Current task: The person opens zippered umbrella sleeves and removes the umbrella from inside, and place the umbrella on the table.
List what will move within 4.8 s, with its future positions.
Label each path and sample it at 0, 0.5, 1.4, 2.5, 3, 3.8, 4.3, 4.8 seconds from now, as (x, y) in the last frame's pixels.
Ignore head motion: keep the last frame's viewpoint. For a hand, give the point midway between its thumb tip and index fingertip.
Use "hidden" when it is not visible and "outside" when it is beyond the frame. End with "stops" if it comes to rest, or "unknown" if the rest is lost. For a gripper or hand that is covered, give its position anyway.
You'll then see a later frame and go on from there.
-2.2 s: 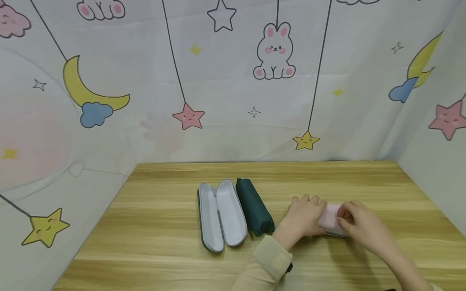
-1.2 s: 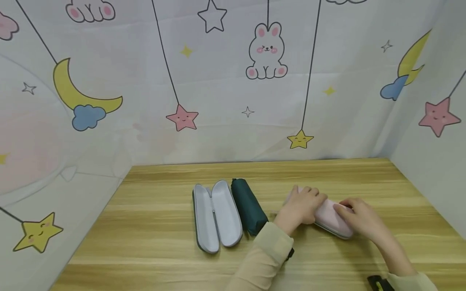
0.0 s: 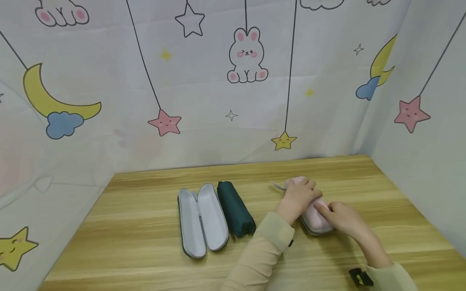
pink zippered umbrella case: (309, 205) (310, 205) (311, 206) (309, 205) (306, 206) (301, 209) (298, 211) (294, 213)
folded pink umbrella: hidden hidden hidden hidden (316, 209) (316, 209) (309, 208) (306, 210)
left hand: (311, 198) (322, 205) (328, 216) (323, 210) (313, 210) (296, 216) (289, 218) (281, 222)
right hand: (315, 210) (323, 212) (324, 216) (321, 215) (319, 213) (313, 210) (306, 204) (300, 204)

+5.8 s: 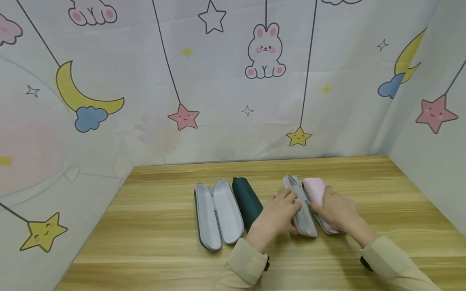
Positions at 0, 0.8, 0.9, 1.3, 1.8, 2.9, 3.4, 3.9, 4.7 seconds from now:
folded pink umbrella: (323, 205) (323, 199) (322, 198) (322, 194) (326, 191) (341, 188) (343, 189) (344, 193) (343, 195)
right hand: (314, 198) (316, 194) (315, 192) (313, 189) (316, 185) (331, 181) (334, 181) (334, 184) (334, 189)

